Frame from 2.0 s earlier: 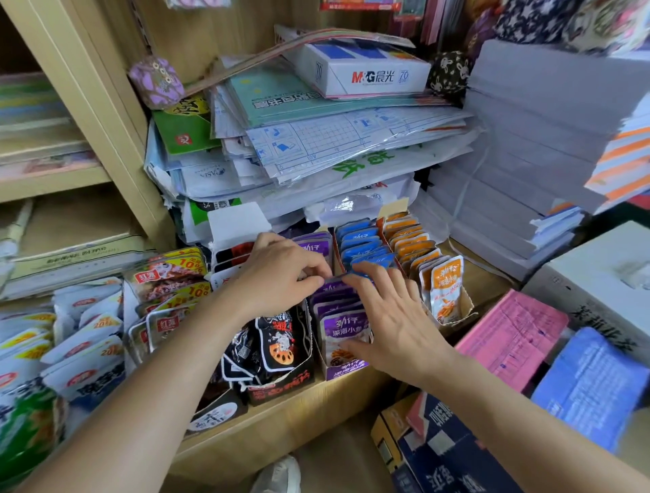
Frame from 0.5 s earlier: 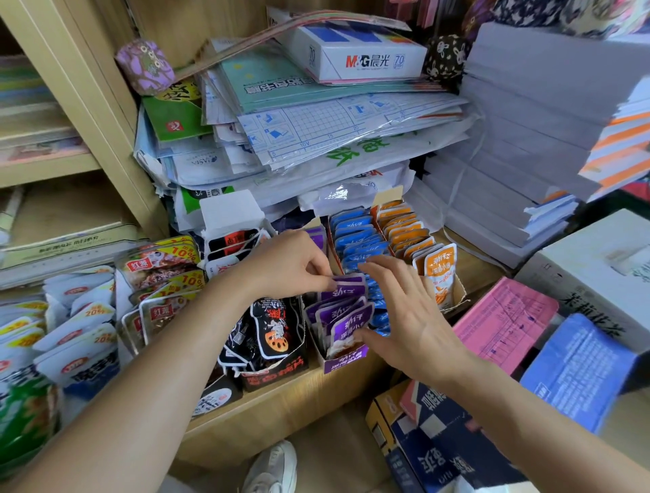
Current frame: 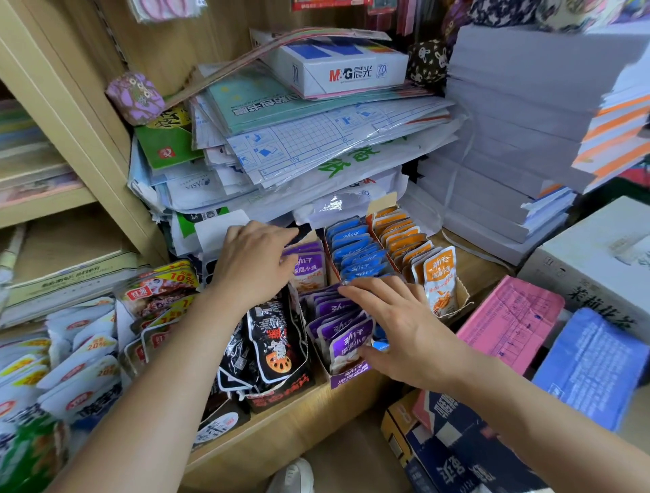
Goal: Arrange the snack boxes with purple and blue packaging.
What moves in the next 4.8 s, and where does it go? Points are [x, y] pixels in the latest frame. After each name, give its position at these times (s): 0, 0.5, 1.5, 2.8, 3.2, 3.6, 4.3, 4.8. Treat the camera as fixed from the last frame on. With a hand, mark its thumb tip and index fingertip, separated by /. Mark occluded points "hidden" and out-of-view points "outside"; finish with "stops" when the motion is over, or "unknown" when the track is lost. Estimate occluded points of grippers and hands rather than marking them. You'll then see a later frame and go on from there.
box of blue snack packets: [361, 259] [361, 259] [361, 259] [376, 282] [380, 287] [376, 287] [372, 279] [358, 269]
left hand: [296, 250]/[299, 231] [304, 261]/[300, 267] [294, 249]/[301, 234] [349, 389]/[350, 357] [339, 381]/[337, 376] [342, 377]/[342, 375] [344, 382]/[354, 362] [334, 392]/[354, 365]
right hand: [354, 346]/[340, 283] [354, 343]/[341, 281] [355, 349]/[339, 317] [401, 317]/[398, 298] [420, 332]/[410, 314] [417, 329]/[419, 341] [384, 364]/[377, 298] [354, 303]/[359, 250]

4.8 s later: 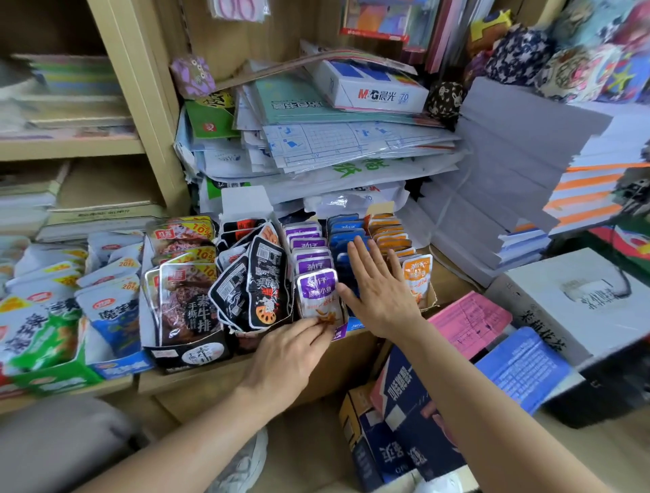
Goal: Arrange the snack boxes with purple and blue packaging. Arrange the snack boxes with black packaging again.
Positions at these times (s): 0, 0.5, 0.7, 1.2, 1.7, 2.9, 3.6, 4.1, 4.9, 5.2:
box of blue snack packets: [347, 254] [349, 265] [351, 265] [350, 253] [329, 246] stops
bunch of black lotus root snack packets: [254, 285] [254, 285] [254, 285] [254, 285] [249, 278] [267, 264] [286, 275] [289, 294] [314, 269] [304, 257]
black lotus root snack packet: hidden hidden hidden hidden hidden [220, 252] [234, 256] [244, 280] [280, 282] [250, 257]
left hand: [306, 348]/[327, 331] [329, 329]/[306, 267] [330, 332]/[310, 271] [314, 351]/[315, 304] [223, 306]/[215, 277] [183, 240]/[181, 238] [203, 271]/[206, 237] [248, 341]/[280, 298] [274, 303]/[253, 249] [234, 267]/[211, 237]
right hand: [338, 280]/[352, 240] [352, 276]/[354, 242] [355, 276]/[368, 243] [332, 287]/[336, 248] [238, 319]/[266, 269] [297, 267]/[283, 268] [293, 267]/[282, 260] [285, 292]/[291, 273] [322, 274]/[326, 257] [316, 264]/[320, 254]

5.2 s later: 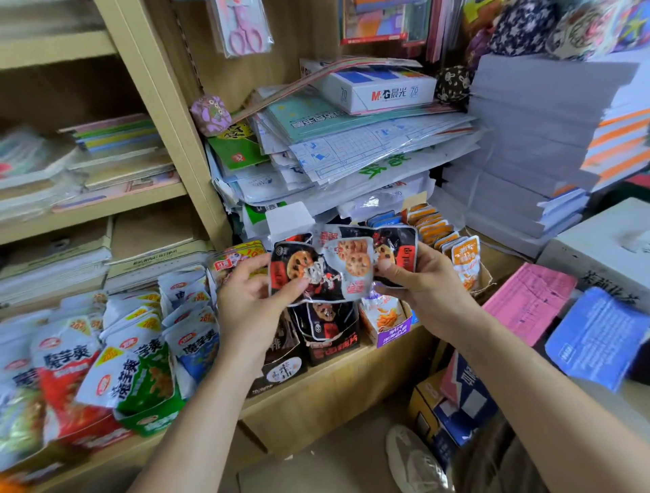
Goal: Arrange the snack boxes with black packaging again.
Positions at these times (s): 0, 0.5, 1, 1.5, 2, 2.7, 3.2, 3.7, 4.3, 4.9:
bunch of black lotus root snack packets: [366, 259] [376, 267] [342, 297] [351, 297] [344, 299] [339, 301] [333, 296] [320, 294] [313, 281] [298, 247]
black lotus root snack packet: [315, 269] [277, 272] [295, 271] [308, 271] [305, 270] [298, 271] [296, 266] [297, 274] hidden hidden
left hand: [305, 281]/[276, 257] [269, 273]/[245, 238] [289, 277]/[282, 252] [294, 264]/[299, 262] [314, 338]/[276, 337] [281, 261]/[276, 267] [294, 245]/[294, 261] [315, 303]/[307, 268] [288, 267]/[280, 258] [270, 247]/[249, 233]
right hand: [381, 264]/[379, 253] [390, 269]/[389, 256] [352, 300]/[350, 291] [363, 301]/[356, 273] [365, 296]/[346, 275] [352, 296]/[330, 280] [342, 302]/[334, 261] [328, 304]/[333, 272] [313, 305]/[313, 258] [306, 259]/[311, 230]

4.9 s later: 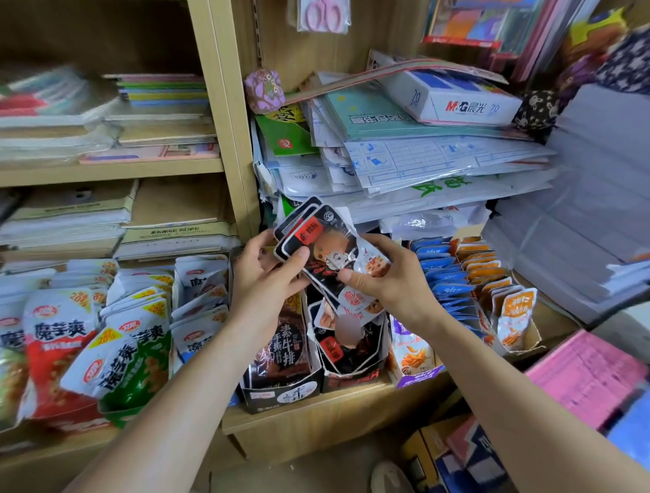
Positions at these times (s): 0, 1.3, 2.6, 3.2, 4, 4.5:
bunch of black lotus root snack packets: [335, 259] [443, 255] [448, 247] [438, 246] [440, 248] [443, 245]
left hand: [305, 254]/[284, 232] [342, 283]/[332, 301] [356, 311]/[352, 276] [330, 250]/[328, 231] [336, 294]/[335, 280] [325, 243]/[324, 237]
right hand: [343, 276]/[353, 243] [445, 262]/[451, 243] [461, 256]/[464, 249] [452, 255]/[456, 245] [454, 255]/[460, 247] [457, 254]/[461, 245]

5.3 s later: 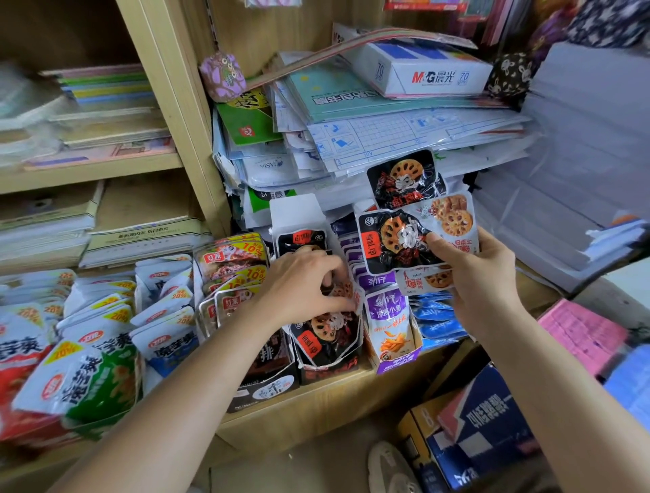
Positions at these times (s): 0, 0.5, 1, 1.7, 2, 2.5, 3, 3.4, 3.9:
black lotus root snack packet: [325, 327] [323, 327] [328, 286] [308, 229] [301, 247] [318, 277] [316, 279] [314, 261] [314, 261]
left hand: [362, 309]/[341, 280] [358, 320]/[336, 277] [338, 281]/[335, 259] [301, 237]/[294, 223] [284, 243]/[292, 226] [321, 288]/[330, 273] [329, 293]/[328, 283] [319, 337]/[340, 293] [296, 273]/[315, 287]

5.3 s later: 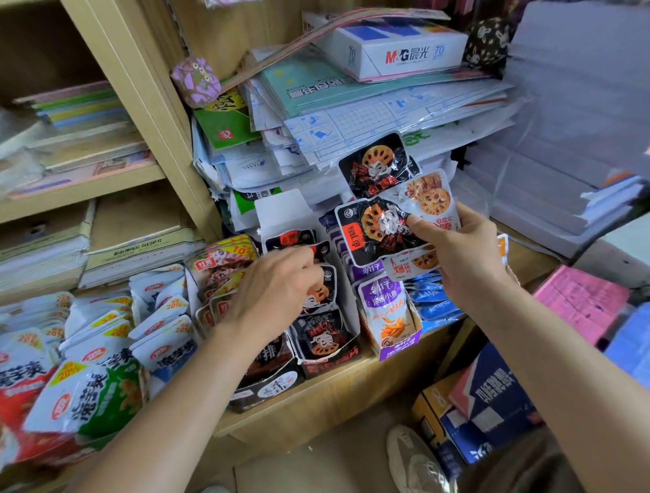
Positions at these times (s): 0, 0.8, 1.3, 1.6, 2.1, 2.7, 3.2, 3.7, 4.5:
bunch of black lotus root snack packets: [396, 208] [372, 230] [375, 230] [373, 229] [374, 229] stops
black lotus root snack packet: [317, 288] [292, 259] [292, 259] [292, 259] hidden hidden hidden hidden hidden
black lotus root snack packet: [323, 337] [319, 341] [314, 331] [306, 297] [312, 317] [318, 304] [320, 316] [320, 316] [309, 296]
left hand: [298, 279]/[310, 283] [348, 348]/[360, 330] [346, 349]/[342, 315] [315, 297]/[324, 287] [302, 280]/[312, 280] [298, 308]/[304, 309] [314, 320]/[315, 317] [319, 346]/[355, 321] [313, 320]/[337, 312]
right hand: [410, 215]/[416, 202] [392, 236]/[396, 223] [395, 237]/[402, 227] stops

